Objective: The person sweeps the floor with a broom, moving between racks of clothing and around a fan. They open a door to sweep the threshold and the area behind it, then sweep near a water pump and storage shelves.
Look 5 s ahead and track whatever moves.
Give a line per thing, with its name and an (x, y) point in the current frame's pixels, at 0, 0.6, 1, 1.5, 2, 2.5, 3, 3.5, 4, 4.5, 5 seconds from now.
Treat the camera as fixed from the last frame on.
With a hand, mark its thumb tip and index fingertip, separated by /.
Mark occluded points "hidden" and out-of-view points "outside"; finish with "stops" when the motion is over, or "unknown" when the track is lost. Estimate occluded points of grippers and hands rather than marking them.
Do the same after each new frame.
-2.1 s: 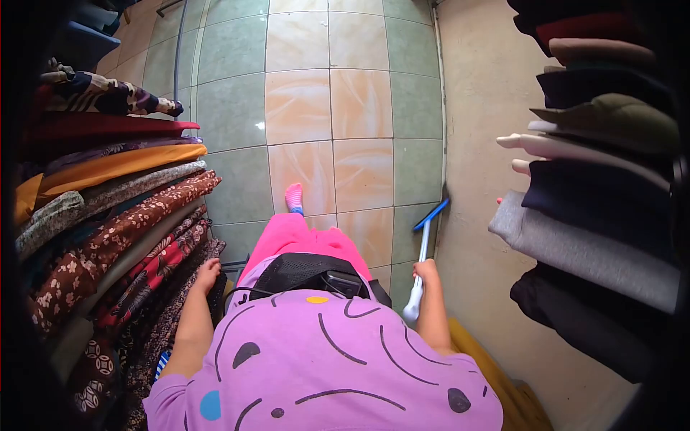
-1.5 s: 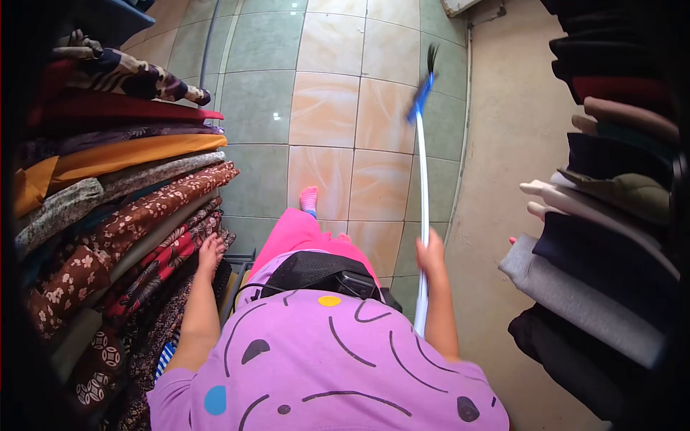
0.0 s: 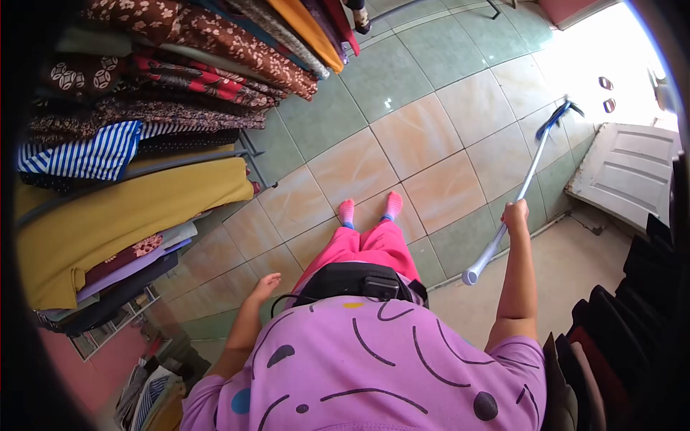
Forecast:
blue broom with pale handle: (528, 178) (334, 127) (518, 111) (338, 192) (539, 151) (399, 205) (580, 156) (459, 115) (529, 79) (494, 30) (558, 62)
left hand: (276, 280)/(278, 274) (264, 293)/(263, 287) (275, 292)/(275, 286) (277, 278)/(277, 271) (286, 291)/(285, 286) (296, 264)/(294, 258) (347, 252)/(344, 245) (337, 201)/(335, 197) (358, 203)/(355, 202) (423, 219)/(415, 214) (461, 162)/(452, 161)
right hand: (507, 208)/(510, 209) (346, 144)/(345, 146) (497, 131)/(499, 133) (365, 214)/(365, 214) (518, 167)/(519, 171) (427, 228)/(425, 226) (563, 178)/(566, 178) (477, 143)/(475, 145) (551, 119)/(548, 118) (499, 41)/(498, 44) (569, 81)/(566, 81)

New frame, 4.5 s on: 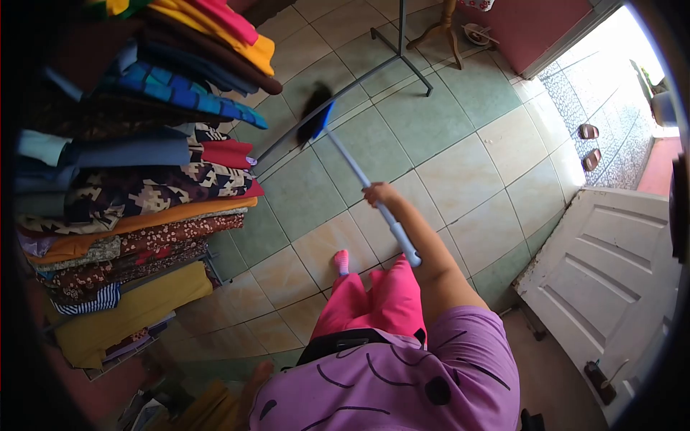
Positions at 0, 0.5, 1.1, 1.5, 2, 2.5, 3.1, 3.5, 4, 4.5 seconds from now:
blue broom with pale handle: (359, 176) (449, 206) (498, 259) (550, 253) (380, 358) (410, 306) (357, 374) (473, 313) (383, 349) (493, 288)
white paneled door: (598, 286) (598, 286) (598, 286) (598, 286) (598, 286) (598, 286) (598, 286) (598, 286) (598, 286) (618, 300)
left hand: (271, 366)/(270, 359) (286, 343)/(286, 337) (301, 316)/(302, 309) (295, 230)/(297, 225) (308, 124)/(310, 123) (412, 173)/(415, 173) (390, 133)/(393, 132) (510, 199)/(515, 199) (615, 361)/(618, 372) (612, 367)/(614, 380)
right hand: (363, 192)/(363, 195) (458, 237)/(455, 234) (509, 315)/(508, 304) (529, 284)/(531, 281) (308, 366)/(314, 368) (376, 310)/(378, 308) (347, 364)/(345, 363) (448, 320)/(449, 318) (377, 327)/(373, 326) (451, 249)/(449, 254)

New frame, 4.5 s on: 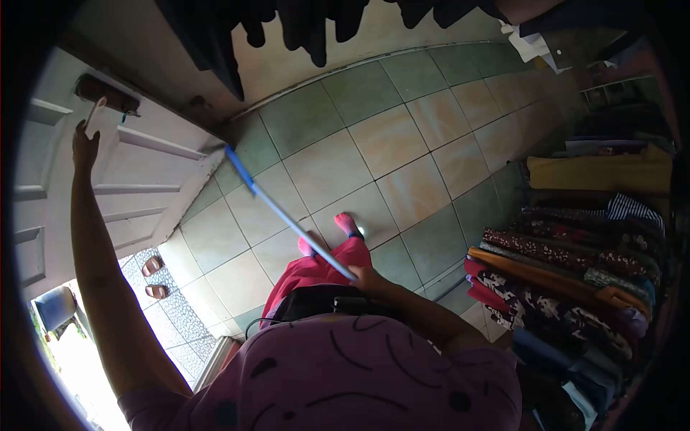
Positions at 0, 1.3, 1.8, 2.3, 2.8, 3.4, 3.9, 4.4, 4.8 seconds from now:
blue broom with pale handle: (296, 228) (308, 173) (261, 188) (235, 200) (208, 274) (180, 242) (203, 240) (245, 250) (312, 172)
white paneled door: (113, 178) (133, 334) (146, 357) (151, 368) hidden hidden hidden (143, 374) (117, 337)
left hand: (96, 131)/(84, 115) (179, 389)/(175, 386) (198, 421)/(192, 419) (201, 420)/(195, 420) unknown
right hand: (352, 283)/(349, 273) (334, 191)/(333, 186) (273, 210)/(276, 208) (255, 222)/(256, 217) (237, 280)/(238, 278) (197, 250)/(197, 246) (233, 250)/(231, 244) (293, 252)/(288, 245) (351, 188)/(353, 180)

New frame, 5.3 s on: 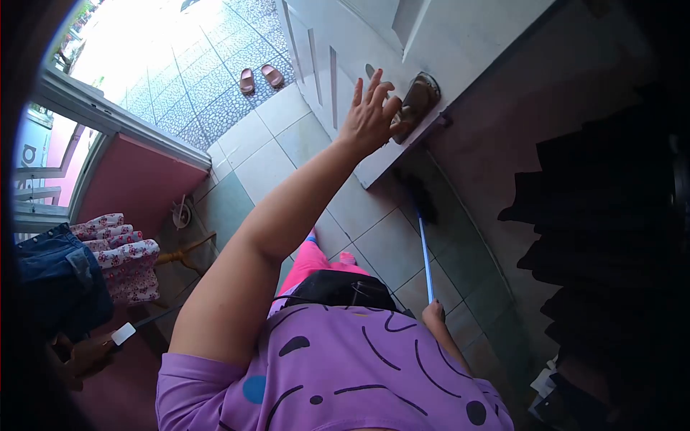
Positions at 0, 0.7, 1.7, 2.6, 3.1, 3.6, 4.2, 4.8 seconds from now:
blue broom with pale handle: (426, 259) (400, 260) (313, 135) (243, 109) (244, 63) (234, 151) (230, 51) (254, 55)
white paneled door: (394, 59) (378, 46) outside stops
left hand: (403, 123)/(396, 104) (481, 69)/(477, 57) (191, 270)/(188, 269) (329, 265)/(327, 266) (361, 273)/(360, 274) (370, 260)/(368, 261) (381, 200)/(383, 202) (376, 207)/(376, 211)
right hand: (432, 305)/(434, 304) (387, 319)/(391, 318) (325, 163)/(329, 162) (273, 93)/(273, 97) (263, 64)/(265, 64) (248, 135)/(251, 136) (245, 50)/(245, 49) (270, 43)/(271, 42)

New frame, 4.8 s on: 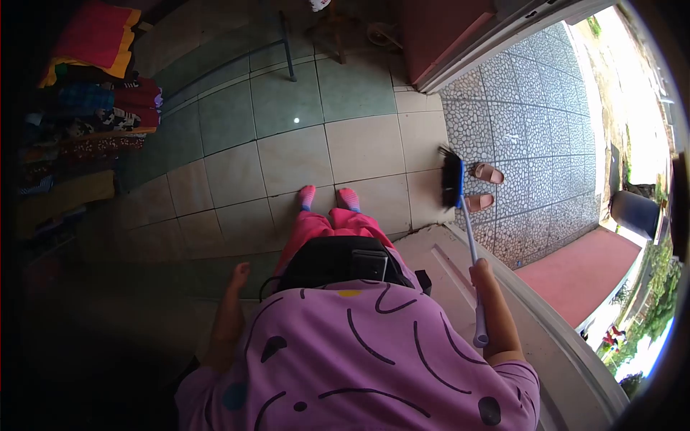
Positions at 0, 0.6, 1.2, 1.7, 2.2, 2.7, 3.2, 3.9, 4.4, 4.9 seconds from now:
blue broom with pale handle: (471, 239) (327, 184) (521, 219) (489, 207) (507, 238) (476, 135) (499, 169) (563, 246) (550, 265) (550, 95)
pink slide sandal: (487, 172) (487, 172) (487, 172) (487, 172) (503, 238) (516, 257) (516, 257) (516, 257) (560, 234) (580, 213)
pink slide sandal: (479, 201) (479, 201) (479, 201) (479, 201) (479, 238) (483, 251) (485, 263) stops
left hand: (248, 266)/(248, 262) (249, 274)/(249, 270) (263, 289)/(265, 285) (243, 279)/(244, 274) (228, 265)/(229, 259) (213, 240)/(214, 235) (251, 220)/(252, 216) (364, 194)/(359, 190) (364, 227)/(359, 223) (339, 269)/(334, 264)
right hand: (468, 267)/(470, 268) (347, 197)/(347, 199) (505, 232)/(505, 232) (488, 225)/(483, 222) (499, 239)/(499, 240) (477, 141)/(475, 143) (495, 183)/(494, 184) (561, 259)/(560, 261) (543, 274)/(542, 276) (545, 103)/(544, 104)

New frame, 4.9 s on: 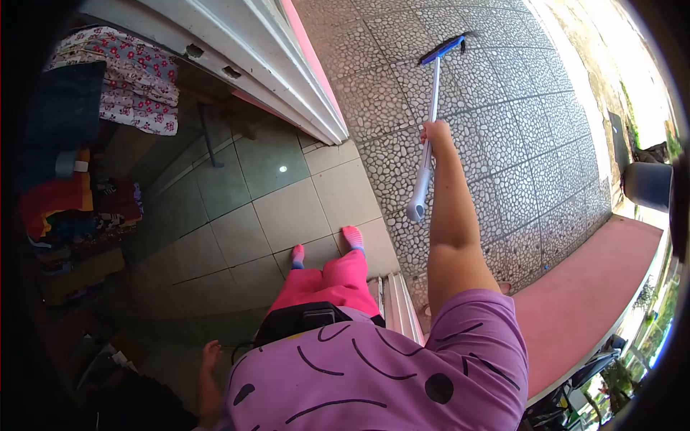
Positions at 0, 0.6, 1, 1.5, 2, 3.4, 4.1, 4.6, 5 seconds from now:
blue broom with pale handle: (432, 113) (469, 217) (451, 283) (307, 300) (362, 300) (86, 270) (79, 304) (78, 310) (78, 314)
left hand: (219, 345)/(219, 341) (225, 329)/(226, 325) (258, 341)/(259, 337) (210, 335)/(210, 331) (238, 343)/(239, 338) (154, 339)/(156, 339) (143, 336)/(146, 337) (133, 339)/(135, 338) (131, 334)/(133, 334)
right hand: (425, 129)/(425, 131) (466, 233)/(467, 237) (452, 310)/(451, 308) (317, 312)/(319, 312) (360, 303)/(359, 303) (76, 261)/(79, 261) (74, 300)/(75, 299) (76, 308)/(76, 307) (76, 313)/(77, 312)

